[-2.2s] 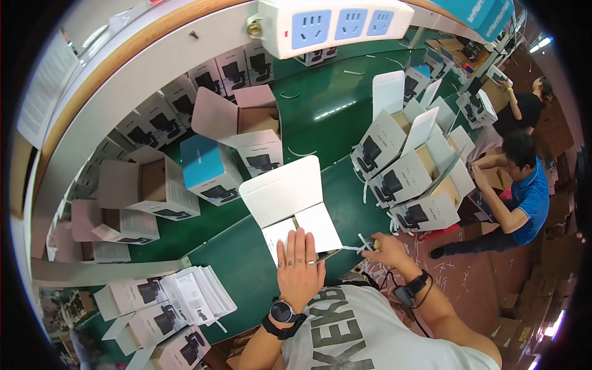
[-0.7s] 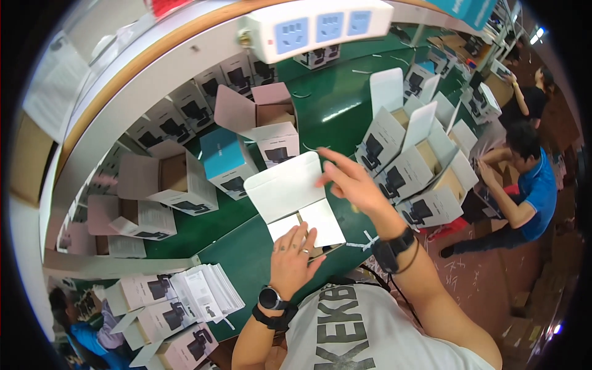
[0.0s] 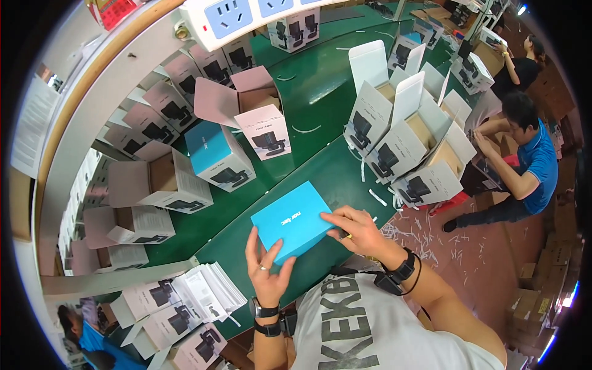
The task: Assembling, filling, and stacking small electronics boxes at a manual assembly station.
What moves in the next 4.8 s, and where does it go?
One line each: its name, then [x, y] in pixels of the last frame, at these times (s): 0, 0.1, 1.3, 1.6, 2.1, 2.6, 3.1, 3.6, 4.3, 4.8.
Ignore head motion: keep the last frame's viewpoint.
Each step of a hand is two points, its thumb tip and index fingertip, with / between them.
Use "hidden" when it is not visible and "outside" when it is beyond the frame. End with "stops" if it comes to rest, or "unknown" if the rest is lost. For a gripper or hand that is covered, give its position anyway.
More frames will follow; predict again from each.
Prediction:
white product box with teal lid: [292, 222] [293, 220] [298, 217] [298, 219] [251, 204] [241, 141] [237, 104] [235, 81] stops
white product box with teal lid: [258, 117] [258, 117] [258, 117] [258, 117] [258, 117] [258, 117] [285, 136] [293, 171] [282, 194] [293, 205]
yellow utility knife: [350, 236] [349, 238] hidden hidden [354, 213] [333, 189] [309, 109] [313, 213] [312, 168] [345, 212]
white instruction leaflet: hidden hidden hidden hidden hidden hidden hidden [201, 293] [200, 291] [199, 313]
left hand: [286, 256]/[268, 243] [291, 255]/[281, 241] [309, 245]/[296, 204] [309, 250]/[293, 208] [248, 244]/[205, 206] [169, 118]/[153, 111] [205, 121]/[197, 111] [223, 298]/[205, 300] [216, 300]/[211, 299] [198, 317]/[169, 292]
right hand: [330, 236]/[321, 218] [330, 235]/[323, 219] [329, 241]/[323, 234] [330, 235]/[325, 226] [339, 213]/[334, 209] [322, 189]/[319, 188] [302, 111]/[305, 101] [296, 219]/[306, 222] [296, 180]/[302, 145] [324, 209]/[336, 196]

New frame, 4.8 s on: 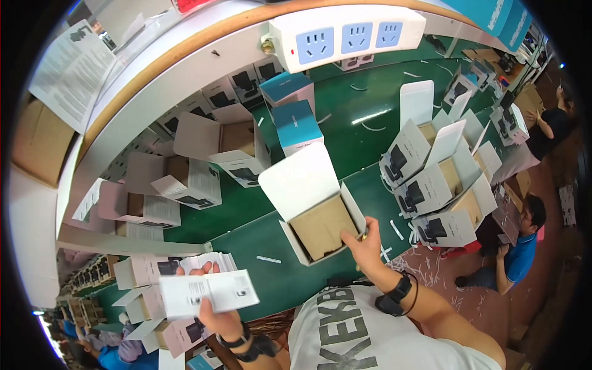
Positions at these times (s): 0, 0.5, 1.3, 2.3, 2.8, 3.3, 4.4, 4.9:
yellow utility knife: [364, 236] [364, 247] hidden [358, 211] [354, 218] [363, 213] [393, 242] [352, 212]
white instruction leaflet: [209, 292] [292, 262] [288, 251] hidden hidden hidden hidden hidden
left hand: [208, 296]/[186, 268] [311, 257]/[274, 235] [305, 258]/[295, 243] [340, 264]/[333, 234] [339, 264]/[333, 233] unknown
right hand: [346, 228]/[360, 219] [345, 244]/[358, 232] [342, 243]/[354, 225] [352, 218]/[355, 210] [351, 219]/[354, 216] [351, 226]/[358, 219] [387, 249]/[390, 241] [302, 231]/[303, 226]

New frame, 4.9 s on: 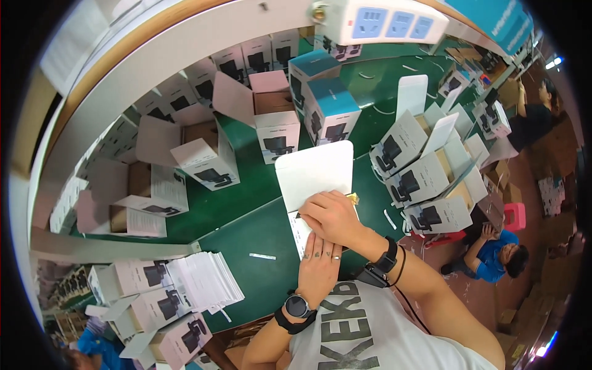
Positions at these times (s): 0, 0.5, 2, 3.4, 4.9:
white product box with teal lid: [317, 199] [311, 200] [314, 231] [267, 206] [210, 184]
yellow utility knife: [352, 199] [310, 223] hidden [349, 209] [387, 276]
left hand: [333, 258]/[335, 237] [329, 260]/[331, 239] [301, 272]/[300, 252] [266, 241]/[255, 200] [179, 297]/[176, 301]
right hand: [303, 218]/[304, 212] [311, 227]/[309, 216] [347, 254]/[350, 238] [332, 211]/[332, 204] [372, 262]/[358, 262]

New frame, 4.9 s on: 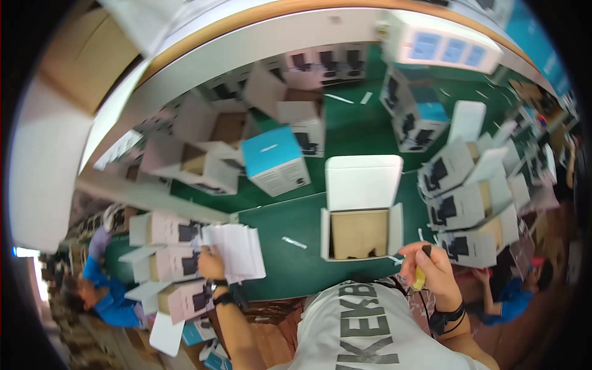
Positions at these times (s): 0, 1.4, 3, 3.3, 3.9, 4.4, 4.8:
white product box with teal lid: [361, 222] [355, 212] [359, 216] [359, 215] [358, 202] [350, 205] [345, 214]
yellow utility knife: [421, 270] hidden [395, 217] [419, 266] [392, 220] [356, 227] [404, 187]
left hand: [216, 250]/[211, 253] [368, 262]/[370, 225] [369, 264]/[371, 227] [371, 265]/[371, 231] [357, 269]/[362, 252] [349, 268]/[356, 249] [339, 264]/[354, 243]
right hand: [413, 255]/[401, 252] [396, 215]/[398, 213] [388, 220]/[394, 220] [410, 270]/[415, 264] [339, 225]/[340, 220] [357, 234]/[357, 224] [390, 187]/[393, 178]

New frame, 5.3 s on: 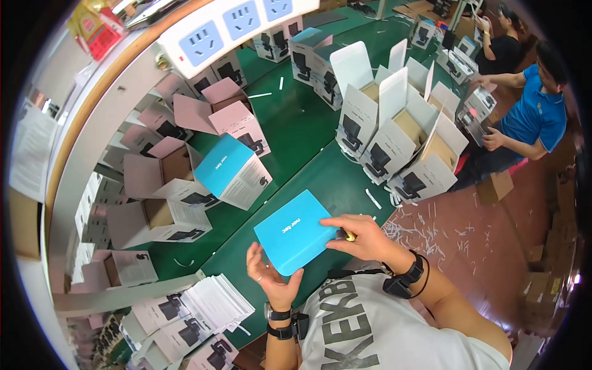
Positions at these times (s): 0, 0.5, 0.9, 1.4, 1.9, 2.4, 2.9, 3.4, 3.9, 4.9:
white product box with teal lid: [295, 231] [293, 236] [288, 234] [288, 235] [211, 257] [163, 252] [167, 250] stops
white product box with teal lid: [234, 118] [234, 118] [234, 118] [234, 118] [234, 118] [260, 133] [288, 150] [272, 247] [272, 247] [275, 239]
yellow utility knife: [346, 235] hidden hidden hidden [330, 187] [332, 184] [335, 180] [335, 294] [361, 266] [326, 217]
white instruction leaflet: hidden hidden hidden hidden hidden [194, 314] [194, 314] [195, 321] outside hidden
left hand: [298, 266]/[278, 253] [288, 273]/[280, 259] [312, 260]/[301, 231] [306, 262]/[291, 229] [219, 285]/[190, 255] [174, 256]/[141, 240] [219, 294]/[200, 295] [205, 319]/[196, 322] [236, 322]/[213, 317] [322, 266]/[306, 240]
right hand: [327, 246]/[325, 227] [334, 250]/[327, 234] [325, 262]/[309, 250] [317, 256]/[311, 243] [317, 189]/[312, 179] [262, 104]/[267, 97] [316, 179]/[324, 177] [318, 294]/[305, 286] [346, 266]/[339, 266] [317, 221]/[319, 213]

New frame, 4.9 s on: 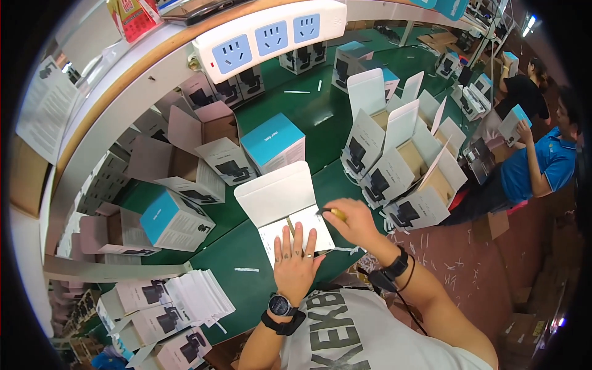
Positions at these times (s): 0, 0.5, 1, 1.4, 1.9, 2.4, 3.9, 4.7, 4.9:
white product box with teal lid: [288, 224] [289, 221] [290, 221] [290, 223] [290, 222] [290, 222] [275, 229] [269, 248] [269, 250]
yellow utility knife: [335, 214] [332, 217] [326, 206] [338, 209] [337, 205] [363, 225] [327, 200] [315, 267] hidden
right hand: [326, 216]/[329, 210] [325, 215]/[328, 211] [327, 212]/[327, 208] [326, 219]/[329, 210] [322, 213]/[330, 211] [362, 236]/[364, 228] [315, 207]/[318, 181] [301, 270]/[300, 252] [305, 269]/[298, 254]

